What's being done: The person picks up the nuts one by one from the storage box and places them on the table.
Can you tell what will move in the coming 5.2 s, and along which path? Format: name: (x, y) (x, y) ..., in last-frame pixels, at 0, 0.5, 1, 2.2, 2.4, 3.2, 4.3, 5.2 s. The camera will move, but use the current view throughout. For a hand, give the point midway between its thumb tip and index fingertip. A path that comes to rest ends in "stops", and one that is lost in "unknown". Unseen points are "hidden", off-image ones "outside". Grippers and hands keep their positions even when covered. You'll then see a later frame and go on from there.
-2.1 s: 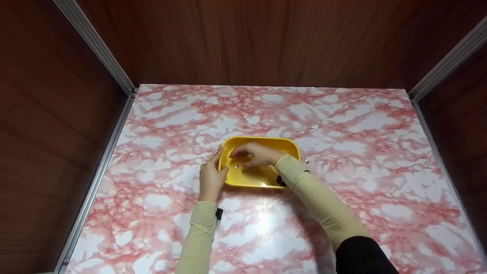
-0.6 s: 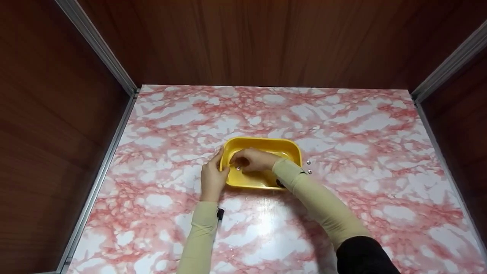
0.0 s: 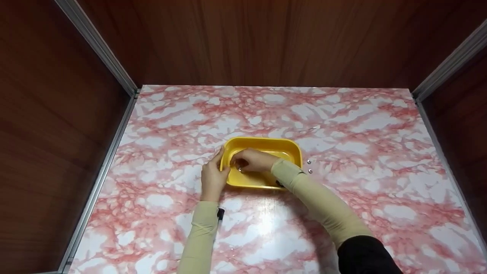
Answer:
small silver nut: (240, 168) (239, 169) (239, 169) (240, 165) (241, 164) (244, 163) (256, 156) (268, 153)
right hand: (240, 165) (241, 166) (242, 166) (241, 161) (242, 160) (243, 160) (255, 151) (266, 148)

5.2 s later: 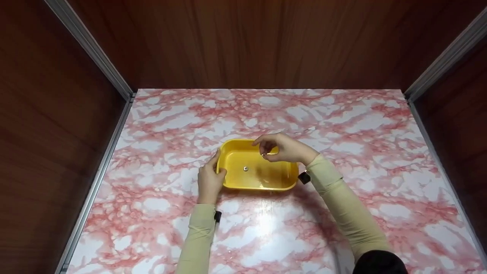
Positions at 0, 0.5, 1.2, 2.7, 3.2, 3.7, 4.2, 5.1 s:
small silver nut: (264, 155) (268, 155) (273, 158) (287, 162) (296, 163) (303, 164) (307, 168) (312, 180)
right hand: (262, 150) (267, 149) (272, 152) (287, 156) (296, 156) (303, 159) (308, 162) (313, 174)

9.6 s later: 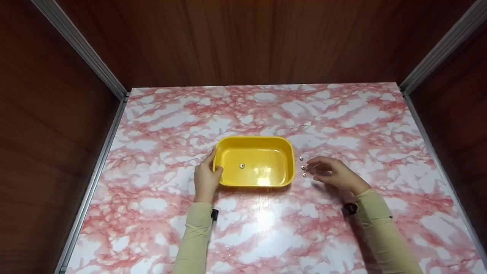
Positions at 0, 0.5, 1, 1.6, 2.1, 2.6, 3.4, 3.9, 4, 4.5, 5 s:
right hand: (314, 169) (315, 167) (318, 164) (319, 160) (316, 155) (312, 151) (300, 147) (291, 144) (289, 144) (279, 144) (271, 145)

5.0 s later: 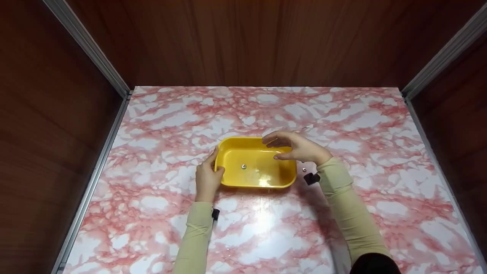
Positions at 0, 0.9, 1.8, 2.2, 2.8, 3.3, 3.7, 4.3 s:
right hand: (274, 147) (262, 145) (253, 148) (251, 148) (249, 151) (247, 156) stops

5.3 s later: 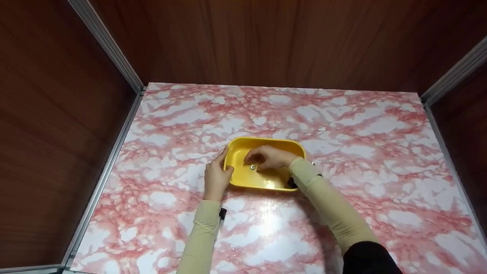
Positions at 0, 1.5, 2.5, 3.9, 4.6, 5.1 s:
small silver nut: (253, 167) (252, 167) (253, 166) (252, 165) (255, 162) (261, 161)

